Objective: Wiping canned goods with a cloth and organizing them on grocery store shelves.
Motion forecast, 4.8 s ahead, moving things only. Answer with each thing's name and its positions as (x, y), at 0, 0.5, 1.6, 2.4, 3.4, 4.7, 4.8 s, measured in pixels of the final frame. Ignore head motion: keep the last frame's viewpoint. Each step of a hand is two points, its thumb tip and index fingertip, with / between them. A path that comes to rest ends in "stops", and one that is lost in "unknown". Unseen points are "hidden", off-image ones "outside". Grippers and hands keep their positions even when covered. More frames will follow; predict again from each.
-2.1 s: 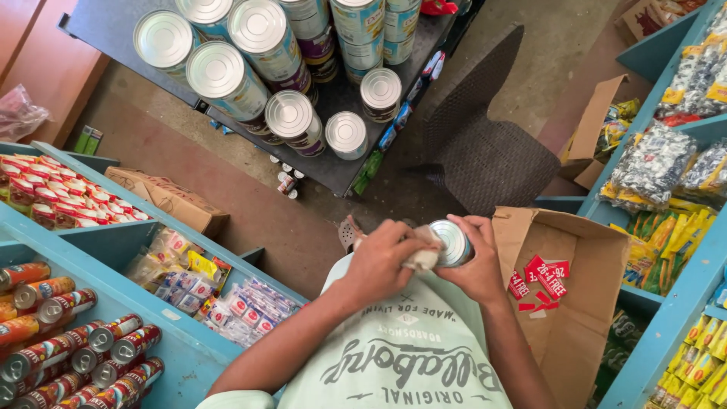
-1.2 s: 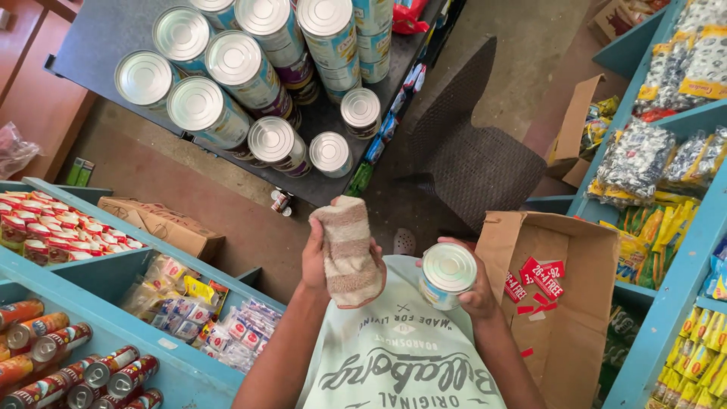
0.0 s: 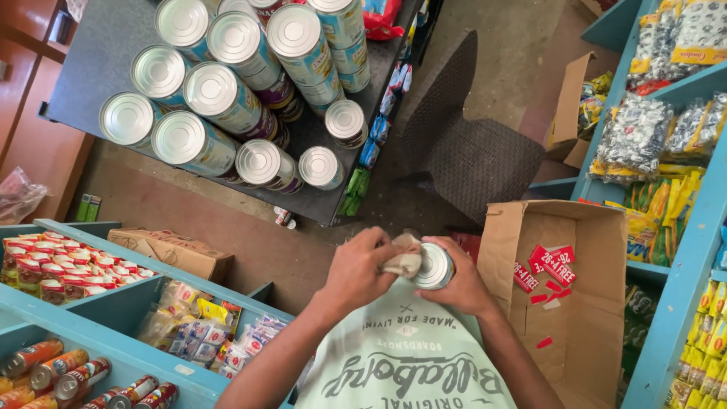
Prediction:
tin can with light blue label: (432, 266) (438, 261) (438, 254) (435, 262) outside outside outside
beige striped cloth: (403, 257) (408, 255) (404, 250) (410, 275) outside outside outside
left hand: (399, 269)/(404, 256) (405, 273)/(409, 257) (400, 270)/(404, 249) (408, 284)/(410, 270) outside outside outside
right hand: (414, 296)/(425, 245) (417, 289)/(430, 239) (419, 279)/(436, 232) (419, 285)/(432, 239) outside/(360, 391) outside outside

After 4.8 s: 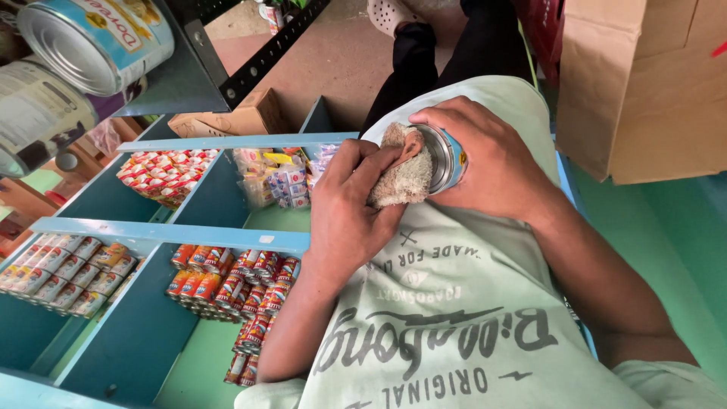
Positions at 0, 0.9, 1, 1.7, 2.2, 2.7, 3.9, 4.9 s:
tin can with light blue label: (443, 159) outside outside outside outside outside outside hidden
beige striped cloth: (402, 168) outside outside outside outside outside outside outside
left hand: (398, 199)/(401, 153) outside outside outside outside outside outside outside
right hand: (425, 186)/(416, 120) outside outside outside outside outside outside unknown

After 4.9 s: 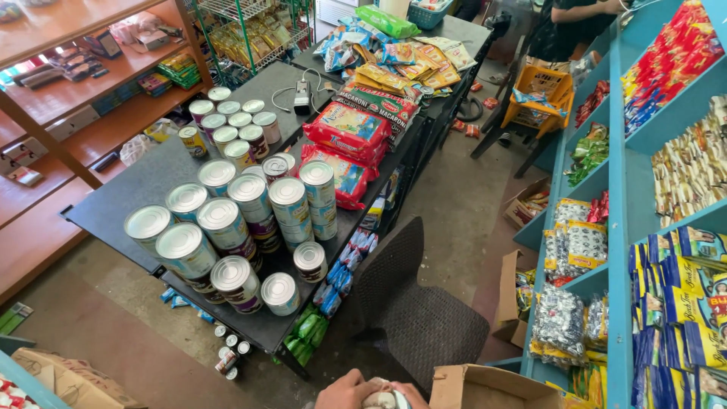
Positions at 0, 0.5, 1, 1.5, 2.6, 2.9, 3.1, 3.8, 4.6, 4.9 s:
tin can with light blue label: hidden hidden (372, 406) (374, 392) (334, 375) (349, 376) (336, 386) (349, 377) (338, 405) (346, 398)
beige striped cloth: (379, 400) (367, 402) (353, 404) (349, 377) (326, 400) (335, 399) (312, 396) (262, 390) outside outside

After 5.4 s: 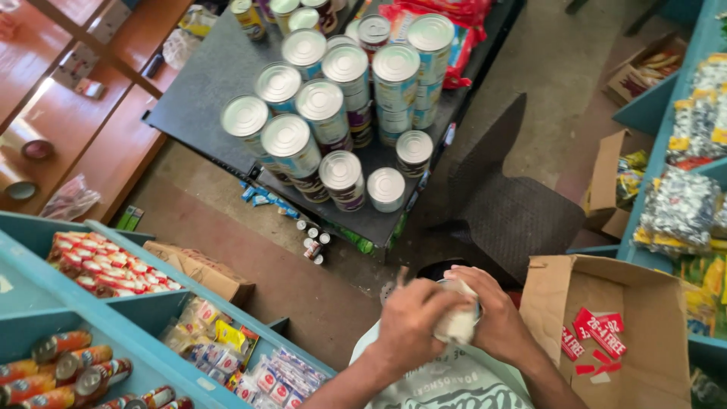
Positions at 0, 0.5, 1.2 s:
tin can with light blue label: (460, 300) (468, 286) (460, 304)
beige striped cloth: (456, 318) (443, 297) (446, 299)
left hand: (458, 315)/(461, 297) (447, 299)/(440, 281) (437, 301)/(442, 283)
right hand: (451, 321)/(449, 276) (456, 311)/(461, 261) (451, 324)/(446, 276)

